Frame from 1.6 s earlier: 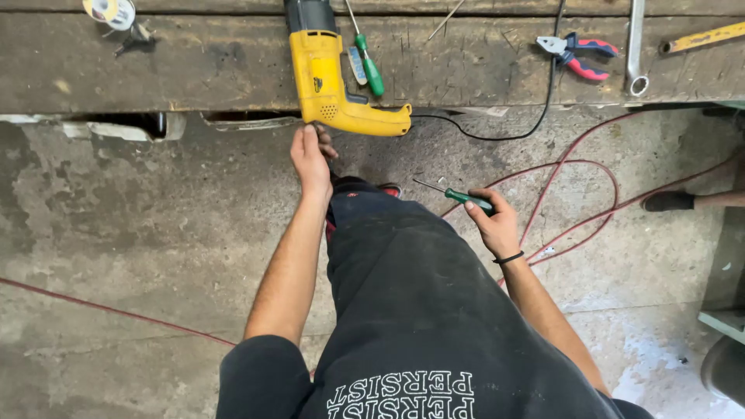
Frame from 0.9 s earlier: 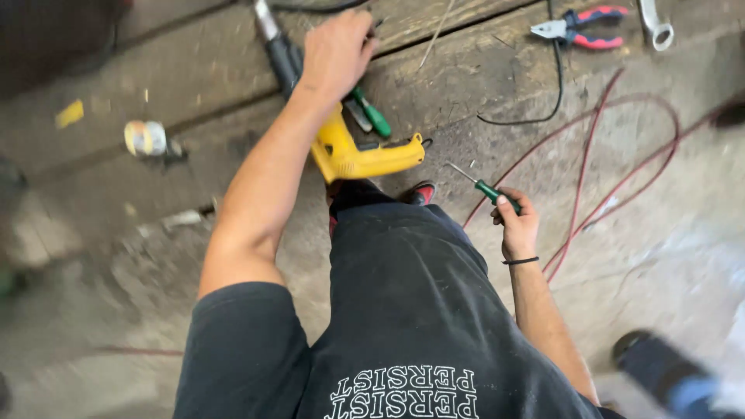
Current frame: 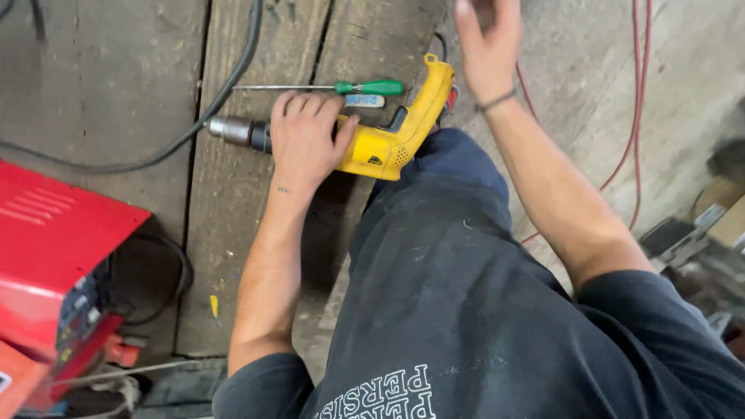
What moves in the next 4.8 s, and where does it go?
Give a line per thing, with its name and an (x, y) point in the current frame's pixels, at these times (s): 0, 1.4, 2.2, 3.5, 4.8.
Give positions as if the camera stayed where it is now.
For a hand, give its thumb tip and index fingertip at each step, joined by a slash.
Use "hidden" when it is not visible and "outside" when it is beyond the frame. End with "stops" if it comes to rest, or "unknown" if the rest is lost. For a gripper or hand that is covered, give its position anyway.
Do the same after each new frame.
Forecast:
yellow and black electric drill: (338, 144) (346, 152) (344, 155) (344, 151) (335, 161)
yellow drill handle cover: (424, 120) (426, 126) (469, 133) hidden hidden
black power cord with white collar: (442, 42) (442, 42) hidden hidden (460, 130)
left hand: (354, 115)/(342, 108) (377, 142)/(362, 148) (379, 146)/(367, 144) (384, 138)/(375, 137) (451, 162)/(427, 120)
right hand: (472, 22)/(476, 13) (407, 154)/(401, 169) (460, 150)/(450, 151) outside/(485, 12) (478, 137)/(472, 116)

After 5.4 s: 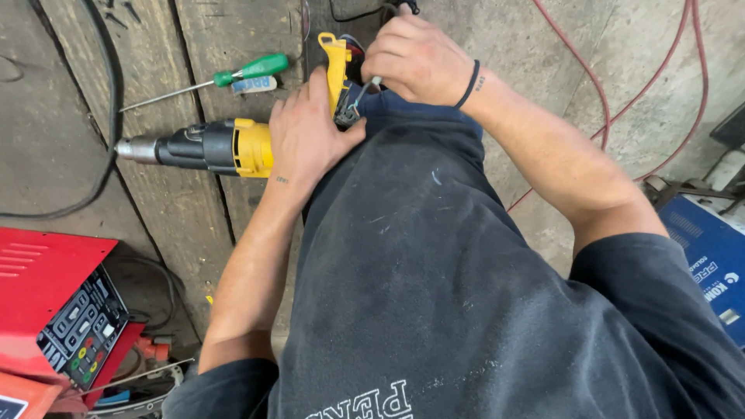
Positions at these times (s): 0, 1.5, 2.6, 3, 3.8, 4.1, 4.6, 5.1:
yellow and black electric drill: (254, 149) (246, 153) (242, 146) (228, 152) (232, 157) (232, 154) (232, 153) (226, 157)
black power cord with white collar: (380, 79) (380, 97) (351, 64) (332, 69) (345, 73) (348, 72) (319, 63) (302, 73)
left hand: (364, 123)/(322, 76) (357, 152)/(327, 72) (351, 127)/(310, 102) (337, 138)/(308, 124) (330, 154)/(314, 146) (343, 143)/(310, 146) (343, 128)/(317, 130) (337, 147)/(327, 137)
right hand: (379, 63)/(365, 72) (386, 102)/(391, 88) (362, 46)/(360, 53) (339, 54)/(342, 56) (348, 103)/(331, 88) (353, 97)/(343, 78) (322, 83)/(321, 66) (314, 87)/(311, 68)

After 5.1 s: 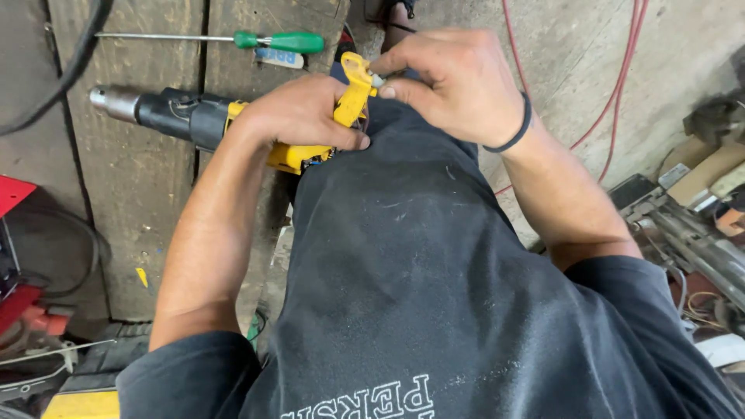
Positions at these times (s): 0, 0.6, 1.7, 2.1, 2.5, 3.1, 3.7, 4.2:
yellow and black electric drill: (236, 126) (233, 146) (238, 148) (219, 164) (210, 178) (205, 183) (215, 168) (236, 149)
black power cord with white collar: (390, 79) (357, 153) (397, 170) (382, 191) (349, 186) (352, 191) (360, 177) (377, 149)
left hand: (361, 147)/(350, 133) (354, 182)/(328, 167) (341, 189)/(338, 176) (336, 224)/(325, 195) (322, 235)/(328, 206) (324, 236)/(322, 213) (339, 204)/(325, 196) (353, 180)/(336, 168)
right hand: (377, 88)/(379, 69) (354, 170)/(339, 134) (392, 164)/(377, 157) (358, 212)/(359, 185) (342, 188)/(331, 177) (345, 210)/(347, 196) (350, 188)/(347, 177) (372, 160)/(364, 139)

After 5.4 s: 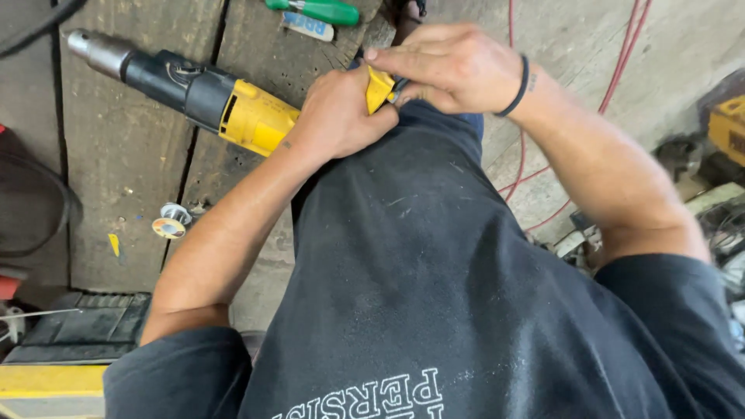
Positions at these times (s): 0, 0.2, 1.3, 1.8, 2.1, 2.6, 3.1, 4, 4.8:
yellow and black electric drill: (254, 119) (253, 117) (258, 115) (273, 123) (288, 124) (264, 104) (255, 115) (249, 117) (243, 108)
yellow drill handle cover: hidden hidden hidden hidden hidden outside (420, 120) (374, 123) (367, 114)
black power cord with white collar: (400, 86) (408, 69) (404, 31) (394, 30) stops
left hand: (391, 107)/(373, 96) (393, 102)/(374, 95) (402, 55)/(359, 51) (399, 47)/(358, 53) (392, 44)/(355, 55) (402, 56)/(366, 59) (394, 46)/(366, 59) (377, 62)/(390, 64) (373, 53)/(387, 54)
right hand: (399, 104)/(372, 57) (399, 96)/(378, 49) (396, 63)/(362, 16) unknown

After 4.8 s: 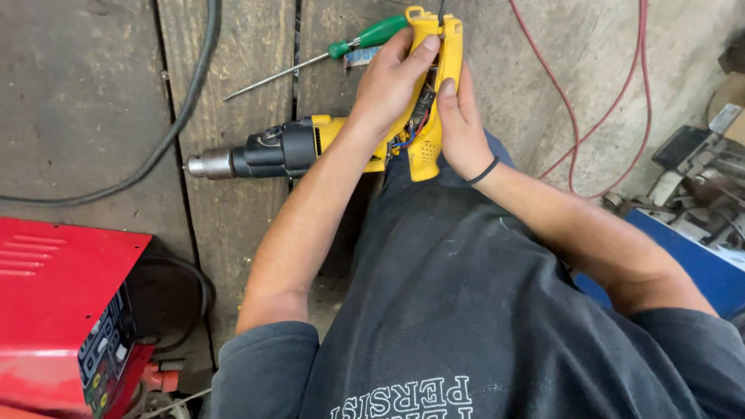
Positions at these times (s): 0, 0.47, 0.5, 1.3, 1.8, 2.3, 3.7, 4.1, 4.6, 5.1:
yellow drill handle cover: (440, 102) (433, 107) (434, 106) (429, 102) (423, 110) (425, 104) (436, 108) (442, 93) (454, 80) (443, 85)
left hand: (433, 43)/(441, 43) (429, 46)/(435, 47) (428, 45)/(433, 48) (427, 55)/(435, 44) (423, 57)/(427, 39) (424, 60)/(424, 38) (422, 65)/(432, 61) (425, 66)/(425, 63) (439, 79)/(422, 74) (448, 91)/(412, 62)
right hand: (448, 86)/(443, 54) (446, 103)/(445, 59) (446, 101)/(445, 58) (445, 84)/(431, 59) (438, 94)/(430, 57) (438, 95)/(435, 57) (435, 118)/(447, 68) (433, 112)/(453, 57) (437, 107)/(456, 61) (424, 115)/(446, 66)

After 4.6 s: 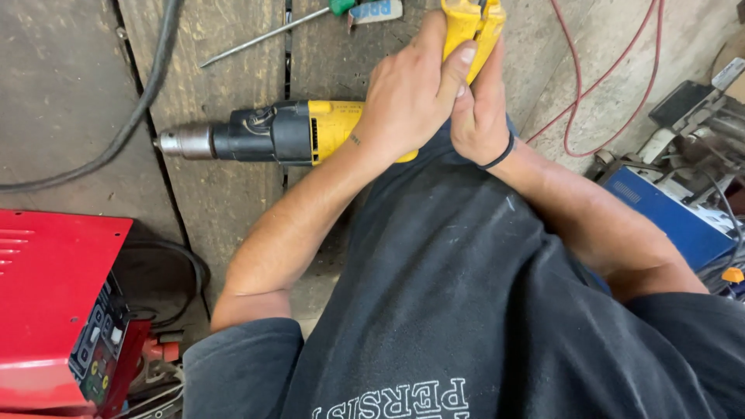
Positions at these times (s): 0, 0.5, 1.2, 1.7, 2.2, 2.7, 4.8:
yellow and black electric drill: (334, 128) (330, 134) (333, 137) (333, 138) (331, 146) (337, 149) (433, 184)
yellow drill handle cover: (483, 49) (467, 52) (479, 55) (489, 63) (493, 88) (502, 97) hidden
black power cord with white collar: (468, 25) (468, 25) (468, 25) (468, 25) (468, 25) (468, 25) (568, 96)
left hand: (471, 53)/(447, 42) (477, 66)/(435, 25) (454, 72)/(451, 44) (459, 79)/(456, 34) (493, 111)/(454, 66) (473, 112)/(460, 69) (544, 195)/(502, 113)
right hand: (460, 82)/(487, 24) (442, 88)/(473, 28) (454, 110)/(453, 58) (452, 118)/(457, 67) (457, 123)/(470, 94) (468, 137)/(471, 112) unknown

